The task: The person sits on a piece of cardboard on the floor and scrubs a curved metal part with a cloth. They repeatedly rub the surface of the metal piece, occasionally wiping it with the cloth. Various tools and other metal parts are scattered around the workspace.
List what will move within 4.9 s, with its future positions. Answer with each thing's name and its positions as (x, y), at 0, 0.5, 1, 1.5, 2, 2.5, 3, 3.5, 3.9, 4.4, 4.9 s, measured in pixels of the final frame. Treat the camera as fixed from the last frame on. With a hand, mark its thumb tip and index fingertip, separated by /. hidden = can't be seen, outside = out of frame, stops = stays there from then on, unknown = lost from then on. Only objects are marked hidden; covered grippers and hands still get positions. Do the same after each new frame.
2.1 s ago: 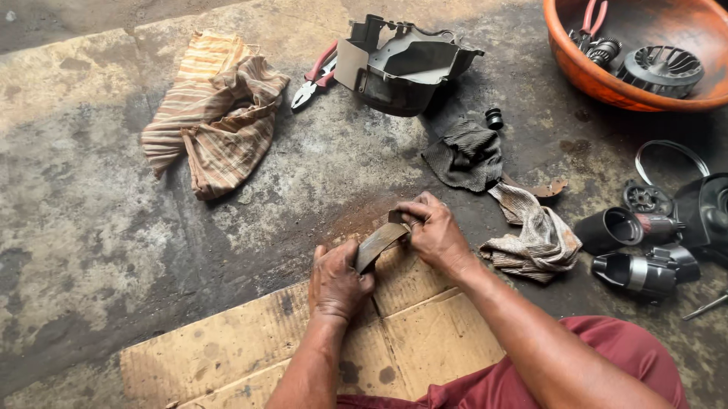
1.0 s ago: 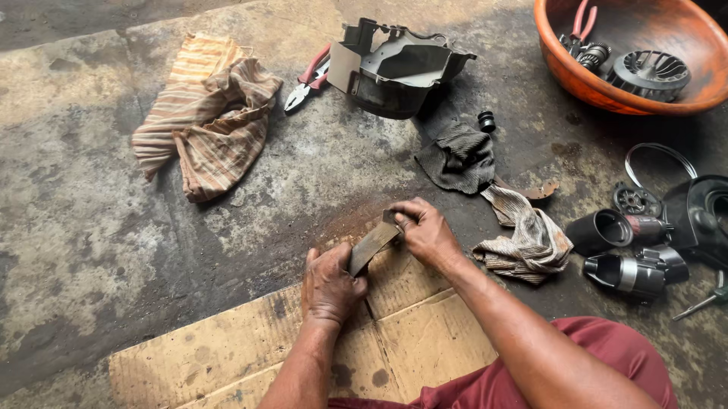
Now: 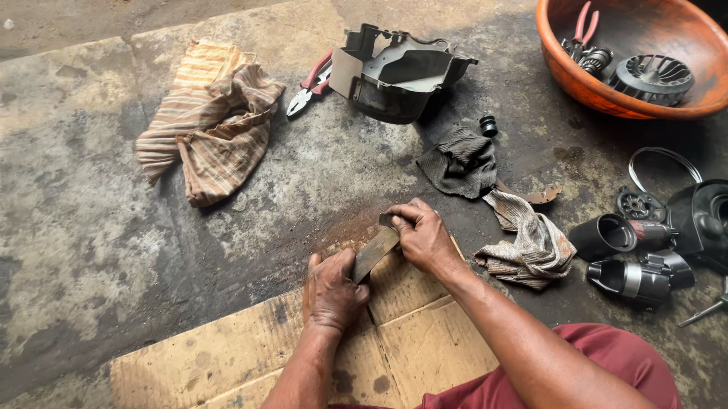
small flat metal scraper blade: (388, 220) (379, 230) (387, 228) (401, 220) (397, 224) (384, 226) (377, 238) (377, 240) (397, 218) (401, 213) (394, 218)
left hand: (361, 278)/(352, 268) (362, 278)/(355, 267) (364, 279)/(356, 268) (361, 274)/(353, 264) (360, 270)/(353, 265) (360, 272)/(354, 256) (360, 268)/(355, 251) (356, 269)/(351, 260) stops
right hand: (396, 217)/(390, 213) (391, 222)/(384, 219) (387, 227)/(379, 230) (395, 223)/(389, 221) (395, 226)/(387, 225) (389, 226)/(380, 228) (384, 227)/(377, 227) (389, 228)/(380, 228) (390, 224)/(381, 227) (399, 216)/(393, 218) (389, 220)/(381, 221)

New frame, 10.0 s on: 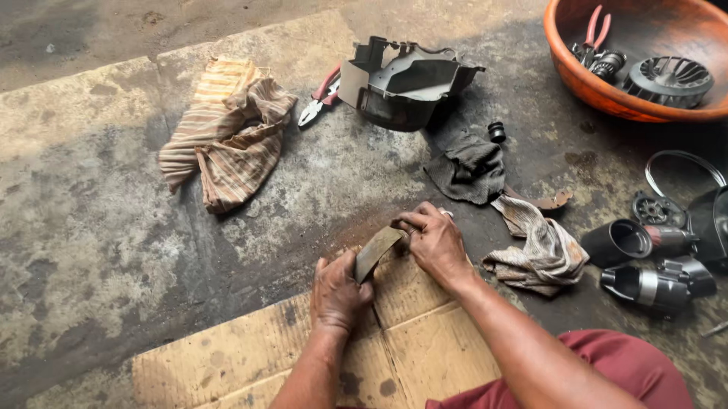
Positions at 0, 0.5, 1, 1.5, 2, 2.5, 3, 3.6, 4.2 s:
small flat metal scraper blade: (399, 225) (393, 219) (386, 212) (380, 217) (381, 216) (370, 237) (388, 217) (387, 215) (394, 218)
right hand: (400, 230)/(388, 221) (379, 231)/(371, 225) (374, 218)/(371, 217) (378, 224)/(369, 222) (392, 215)/(381, 209) (379, 226)/(371, 222) (379, 233)/(370, 229) (381, 235)/(371, 236) (389, 233)/(375, 229)

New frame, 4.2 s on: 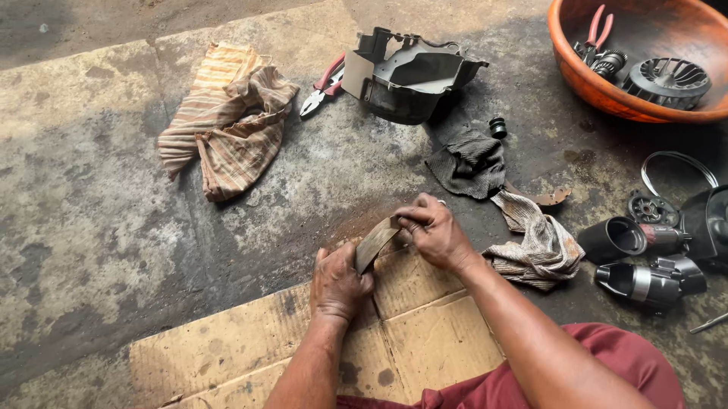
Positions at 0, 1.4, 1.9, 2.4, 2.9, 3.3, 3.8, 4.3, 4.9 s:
curved metal brake shoe: (375, 240) (359, 268) (372, 238) (368, 242) (368, 251) (373, 240) (373, 239) (373, 241) (369, 248)
small flat metal scraper blade: (398, 222) hidden (396, 218) (384, 224) (379, 241) (399, 221) (400, 218) (399, 217) (380, 233)
left hand: (363, 268)/(359, 263) (366, 262)/(363, 248) (360, 270)/(355, 260) (361, 270)/(358, 255) (360, 264)/(356, 256) (360, 266)/(355, 265) (363, 267)/(355, 264) (362, 266)/(355, 260) (362, 265)/(358, 257)
right hand: (392, 236)/(379, 232) (376, 242)/(363, 242) (388, 231)/(382, 227) (389, 228)/(383, 229) (390, 230)/(381, 230) (398, 225)/(391, 221) (398, 223)/(389, 222) (401, 220)/(393, 219) (386, 227)/(378, 228)

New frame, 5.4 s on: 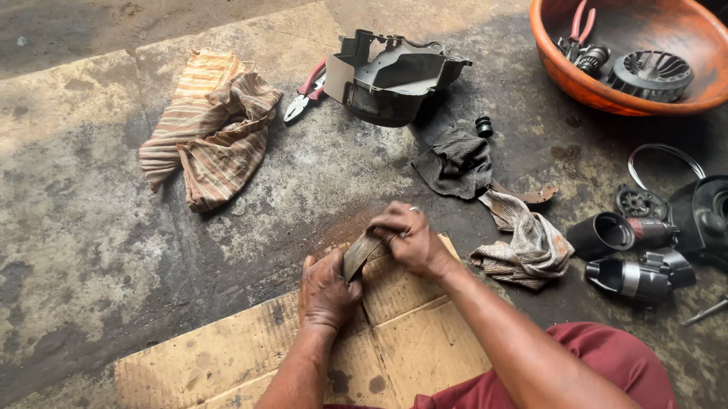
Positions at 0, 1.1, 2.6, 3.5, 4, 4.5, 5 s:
curved metal brake shoe: (361, 250) (365, 243) (371, 248) (375, 251) (377, 251) (370, 250) (378, 250)
small flat metal scraper blade: (374, 232) (384, 217) (408, 215) (394, 229) (409, 228) (371, 228) (410, 235)
right hand: (382, 229)/(373, 226) (383, 223)/(374, 223) (414, 226)/(398, 217) (401, 233)/(388, 226) (388, 227)/(381, 213) (392, 233)/(371, 219) (410, 239)/(392, 221)

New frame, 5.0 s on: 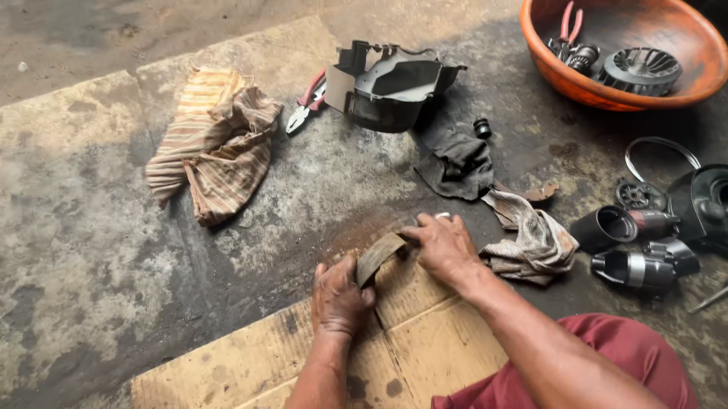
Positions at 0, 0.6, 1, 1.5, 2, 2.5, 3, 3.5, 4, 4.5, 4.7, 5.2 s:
small flat metal scraper blade: (409, 237) (402, 237) (399, 222) (394, 237) (407, 244) (407, 244) (407, 244) (398, 235) (405, 221) (385, 231) (377, 233) (392, 227)
grey-white ribbed rag: (533, 240) (533, 240) (533, 240) (533, 240) (504, 223) (389, 210) (450, 190) (491, 175) stops
right hand: (410, 241)/(391, 224) (413, 241)/(391, 224) (405, 238)/(395, 215) (406, 249)/(395, 227) (496, 239)/(504, 208) (412, 228)/(407, 217) (471, 205)/(468, 181) (414, 251)/(408, 231) (413, 224)/(409, 222) (389, 234)/(379, 238) (391, 227)/(381, 229) (395, 229)/(391, 229)

